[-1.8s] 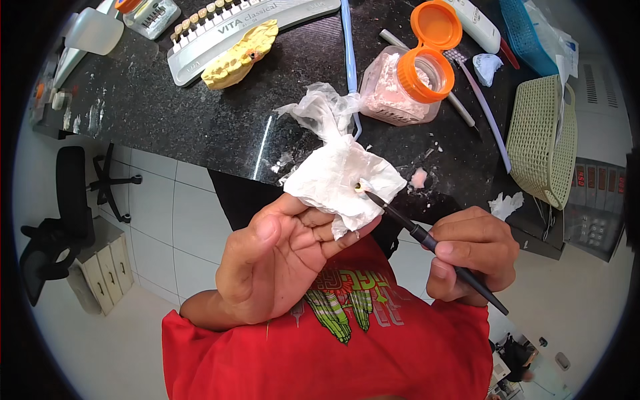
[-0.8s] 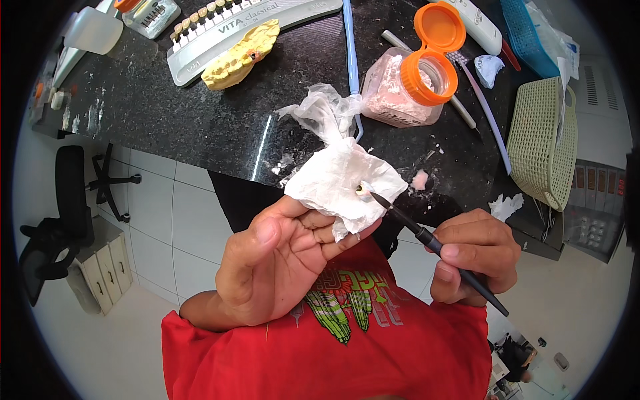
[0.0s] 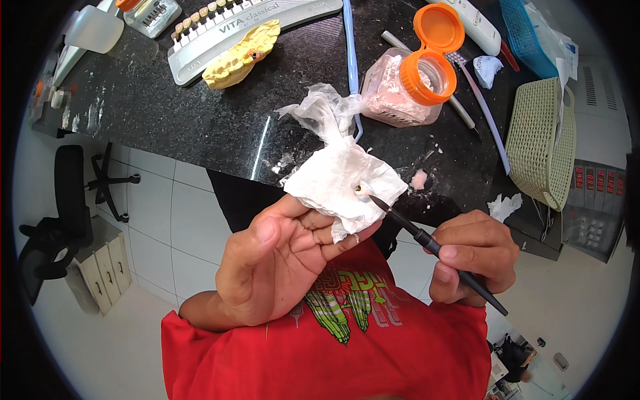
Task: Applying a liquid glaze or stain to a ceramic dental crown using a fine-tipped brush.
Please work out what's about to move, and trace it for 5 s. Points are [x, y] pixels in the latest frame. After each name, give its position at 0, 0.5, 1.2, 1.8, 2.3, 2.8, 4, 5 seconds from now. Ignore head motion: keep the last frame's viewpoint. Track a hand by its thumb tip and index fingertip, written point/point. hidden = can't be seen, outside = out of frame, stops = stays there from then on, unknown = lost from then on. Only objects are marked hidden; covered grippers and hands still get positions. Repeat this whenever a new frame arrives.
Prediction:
black fine-tipped brush: [439, 252] [443, 252] [435, 253] [487, 235] [479, 241] [478, 245] [438, 250] [434, 250]
right hand: [422, 261]/[449, 250] [427, 258]/[450, 252] [420, 261]/[441, 253] [477, 237]/[484, 214] [456, 225]/[467, 214] [458, 241]/[475, 226] [413, 253]/[440, 239] [408, 257]/[435, 240]

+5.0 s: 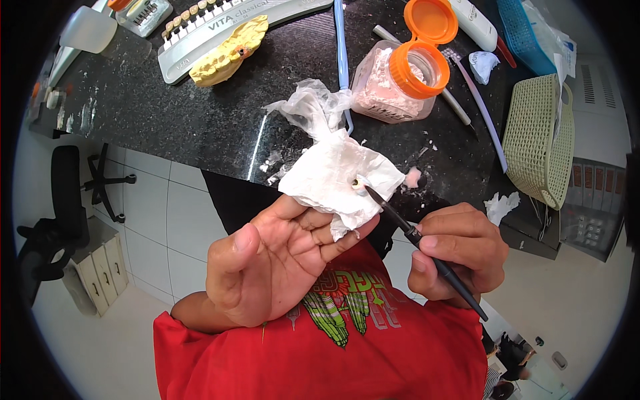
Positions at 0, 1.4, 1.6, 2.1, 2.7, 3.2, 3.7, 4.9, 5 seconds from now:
black fine-tipped brush: [428, 250] [457, 253] [486, 231] [473, 237] [450, 251] [443, 250] stops
white folded tissue: hidden [340, 184] [341, 188] [343, 188] [345, 190] hidden hidden [350, 193] [350, 193]
right hand: [401, 257]/[428, 240] [420, 265]/[445, 248] [470, 236]/[479, 215] [452, 226]/[464, 214] [431, 264]/[454, 250] [424, 258]/[445, 241] stops

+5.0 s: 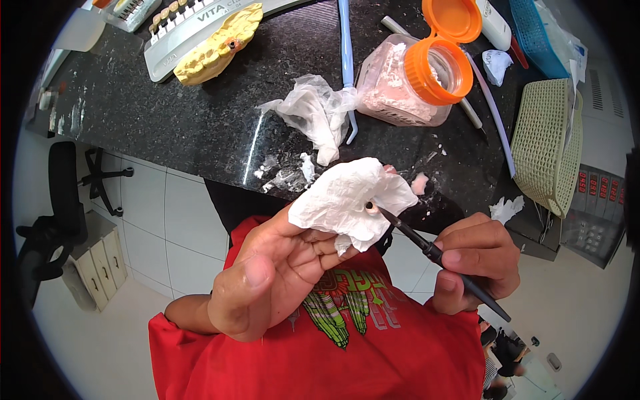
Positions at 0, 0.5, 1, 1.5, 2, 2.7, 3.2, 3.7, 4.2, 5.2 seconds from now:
black fine-tipped brush: [446, 261] [437, 265] [442, 265] [437, 263] [440, 263] [455, 268] [478, 245] [471, 251] [448, 265] [441, 262]
white folded tissue: [352, 202] [348, 199] [348, 198] [348, 197] [349, 197] [346, 195] [344, 195] [341, 195] [348, 194] hidden
small ceramic dental crown: [372, 207] [368, 204] [369, 204] [369, 203] [369, 202] [365, 202] [362, 202] [359, 201] [370, 200] hidden
left hand: [257, 260]/[344, 178] [252, 255]/[340, 181] [245, 250]/[337, 173] unknown
right hand: [425, 266]/[450, 254] [413, 270]/[442, 262] [417, 269]/[446, 260] [415, 266]/[442, 260] [420, 266]/[445, 257] [437, 273]/[463, 256] [466, 238]/[480, 227] [452, 244]/[470, 232] [421, 268]/[456, 258] [415, 267]/[447, 256]

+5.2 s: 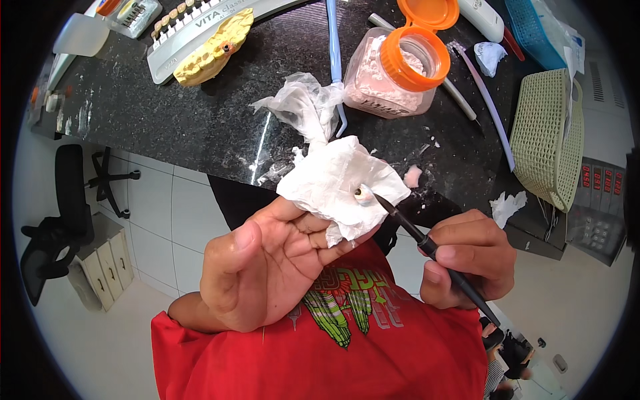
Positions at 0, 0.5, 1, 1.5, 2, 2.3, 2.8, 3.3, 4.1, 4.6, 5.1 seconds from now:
black fine-tipped brush: [437, 256] [433, 259] [432, 259] [472, 255] [475, 242] [472, 247] [446, 263] [428, 260] stops
right hand: [411, 261]/[442, 249] [406, 263]/[436, 251] [406, 264]/[435, 251] [444, 266]/[475, 247] [459, 231]/[472, 219] [450, 234]/[465, 222] [423, 270]/[446, 258] [407, 262]/[430, 253] [409, 264]/[435, 253] [408, 264]/[434, 252] [409, 263]/[430, 250]

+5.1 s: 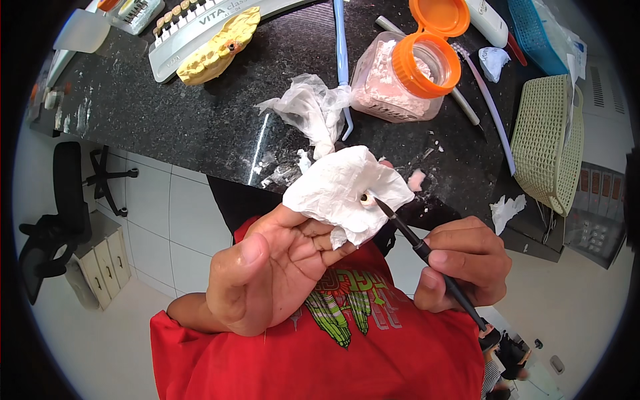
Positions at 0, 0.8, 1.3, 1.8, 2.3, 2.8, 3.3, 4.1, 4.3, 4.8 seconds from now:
black fine-tipped brush: [431, 260] [435, 262] [432, 259] [429, 262] [504, 264] hidden hidden [425, 207] [477, 252] [451, 254]
white folded tissue: [346, 191] [345, 192] [345, 191] [345, 190] [353, 184] [352, 191] [356, 198] [297, 223] [319, 206] [354, 182]
small ceramic dental crown: [366, 197] [367, 198] [366, 198] [365, 197] [374, 192] [367, 195] [370, 205] [314, 230] [338, 212] [373, 189]
right hand: [412, 266]/[433, 253] [414, 267]/[438, 255] [415, 264]/[439, 252] [410, 266]/[432, 256] [477, 289]/[509, 272] unknown

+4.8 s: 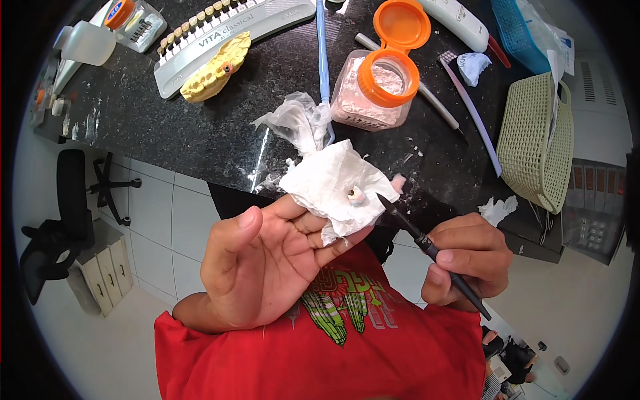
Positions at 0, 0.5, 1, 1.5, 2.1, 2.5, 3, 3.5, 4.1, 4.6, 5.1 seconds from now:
black fine-tipped brush: [436, 255] [426, 258] [425, 257] [425, 257] [437, 245] [438, 261] [425, 258] [427, 260] [505, 231] [476, 209] [485, 207]
white folded tissue: [337, 188] [338, 189] [339, 191] [339, 192] [338, 193] [340, 193] [340, 193] [340, 193] [351, 211] [380, 224] [382, 207]
small ceramic dental crown: [355, 194] [356, 196] [356, 197] [357, 198] [359, 199] [359, 200] [358, 200] [358, 199] [366, 220] [382, 240] [381, 222]
left hand: [251, 201]/[344, 176] [247, 201]/[344, 178] [246, 209]/[344, 178] [250, 216]/[346, 180] [251, 212]/[345, 179] [250, 210]/[344, 179] unknown
right hand: [421, 261]/[446, 255] [413, 268]/[431, 258] [412, 269]/[429, 259] [412, 268]/[430, 258] [420, 255]/[446, 242] [426, 265]/[444, 260] [413, 270]/[429, 260] [414, 271]/[430, 261] [436, 265]/[466, 242] [403, 220]/[444, 211] [419, 218]/[455, 209]

